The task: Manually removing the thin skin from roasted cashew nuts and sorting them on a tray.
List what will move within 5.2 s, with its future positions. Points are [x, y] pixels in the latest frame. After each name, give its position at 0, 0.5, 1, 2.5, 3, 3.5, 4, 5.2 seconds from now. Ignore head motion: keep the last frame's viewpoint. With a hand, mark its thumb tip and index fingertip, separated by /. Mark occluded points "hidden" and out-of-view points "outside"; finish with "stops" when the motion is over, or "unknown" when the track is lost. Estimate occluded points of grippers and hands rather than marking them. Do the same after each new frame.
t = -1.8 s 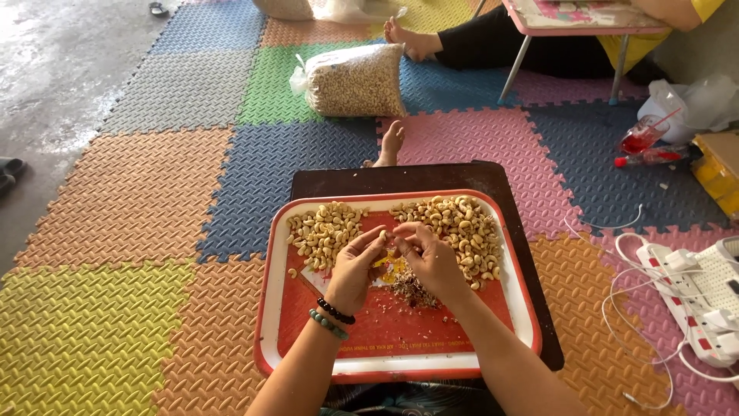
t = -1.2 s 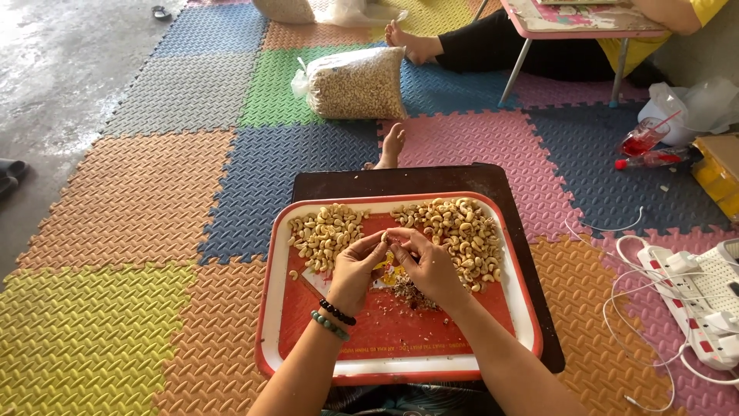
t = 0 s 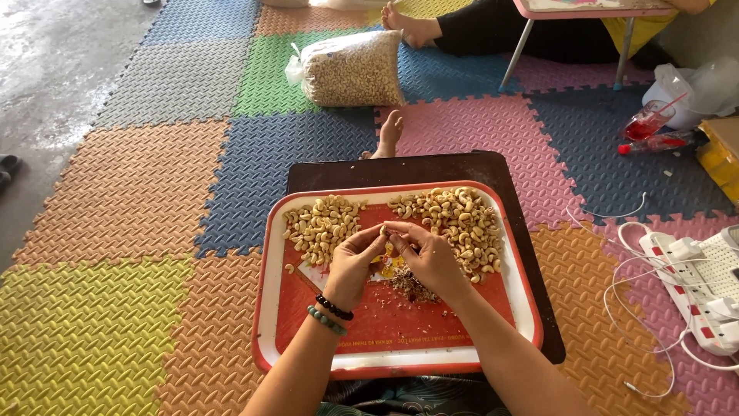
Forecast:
cashew nut: [383, 230] [382, 229] [378, 229] [376, 228] [379, 227] [380, 233] [381, 235] [398, 230]
small dark-handled peeling knife: [408, 242] [408, 239] [405, 243] [411, 233] [409, 246] [411, 241] [407, 247] [428, 228]
right hand: [389, 239]/[381, 227] [391, 235]/[382, 227] [391, 243]/[382, 233] [400, 232]/[390, 219] [393, 240]/[380, 229] [395, 238]/[384, 225] [391, 243]/[381, 235] [406, 235]/[406, 201]

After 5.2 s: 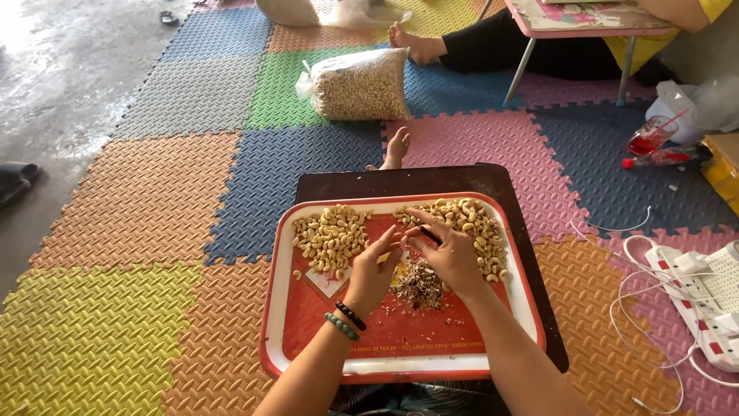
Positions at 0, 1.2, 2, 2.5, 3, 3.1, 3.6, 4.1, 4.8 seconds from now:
cashew nut: [401, 237] [380, 233] [384, 238] [383, 235] [390, 239] [389, 238] [381, 233] stops
small dark-handled peeling knife: [430, 235] [407, 251] stops
left hand: [398, 251]/[394, 225] [380, 244]/[376, 226] [383, 244]/[381, 229] [381, 242]/[380, 228] [385, 247]/[386, 236] [386, 245]/[387, 233] [379, 240]/[379, 231] [382, 240]/[383, 230] [381, 240]/[385, 232]
right hand: [408, 242]/[408, 208] [390, 248]/[383, 235] [395, 245]/[389, 234] [394, 247]/[386, 234] [399, 241]/[392, 234] [401, 241]/[395, 231] [394, 245]/[386, 236] stops

